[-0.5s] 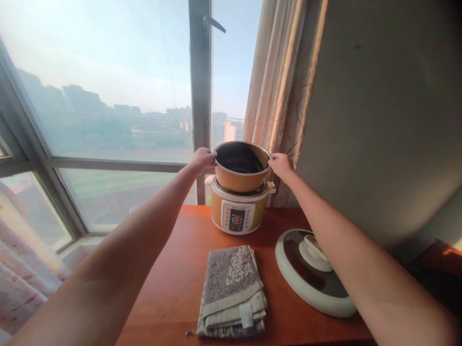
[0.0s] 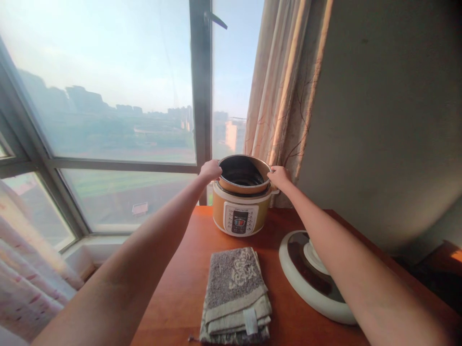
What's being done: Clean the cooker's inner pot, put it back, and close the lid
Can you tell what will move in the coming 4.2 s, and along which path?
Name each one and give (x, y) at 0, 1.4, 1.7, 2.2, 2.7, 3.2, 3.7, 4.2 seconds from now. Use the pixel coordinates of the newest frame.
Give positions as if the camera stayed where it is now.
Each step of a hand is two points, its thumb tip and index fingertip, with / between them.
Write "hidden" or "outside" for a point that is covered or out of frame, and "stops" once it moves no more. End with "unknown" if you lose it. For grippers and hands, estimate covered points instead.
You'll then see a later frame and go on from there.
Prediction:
orange inner pot with dark lining: (244, 176) (246, 194) (246, 194) (246, 194) (246, 194) hidden hidden hidden
gold and white cooker body: (241, 211) (243, 222) stops
white and brown cooker lid: (318, 273) (318, 273) (318, 273) (327, 274) (331, 230) (252, 193) (243, 190) (241, 192)
left hand: (224, 169)/(221, 171) (221, 183)/(220, 180) (206, 221)/(209, 217) (217, 246)/(213, 228) (224, 248)/(214, 223) (220, 253)/(213, 225) stops
right hand: (266, 174)/(269, 170) (284, 205)/(290, 191) (314, 251)/(316, 237) (317, 248)/(319, 243) (338, 202)/(339, 198) (253, 172)/(258, 168) (241, 171)/(247, 169) (238, 175)/(245, 173)

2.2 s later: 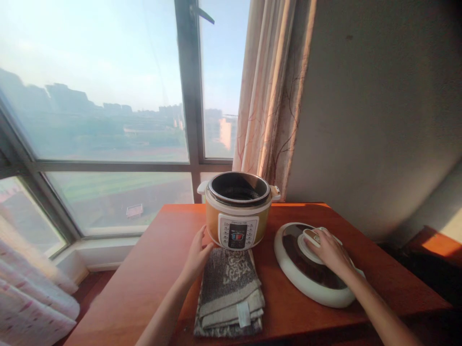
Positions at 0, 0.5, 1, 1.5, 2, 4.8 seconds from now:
gold and white cooker body: (238, 219) (238, 219) (238, 219) (238, 219) (238, 219) (304, 247)
white and brown cooker lid: (315, 261) (316, 220) (242, 189) (234, 186) (233, 188) (300, 203)
left hand: (212, 242)/(207, 225) (218, 244)/(208, 220) (214, 249)/(208, 222) (214, 250)/(208, 223) (215, 251)/(208, 223) (259, 208)/(249, 200)
right hand: (307, 238)/(310, 234) (324, 194)/(325, 190) (245, 169)/(249, 165) (233, 168)/(239, 166) (230, 172)/(237, 170) (353, 198)/(348, 196)

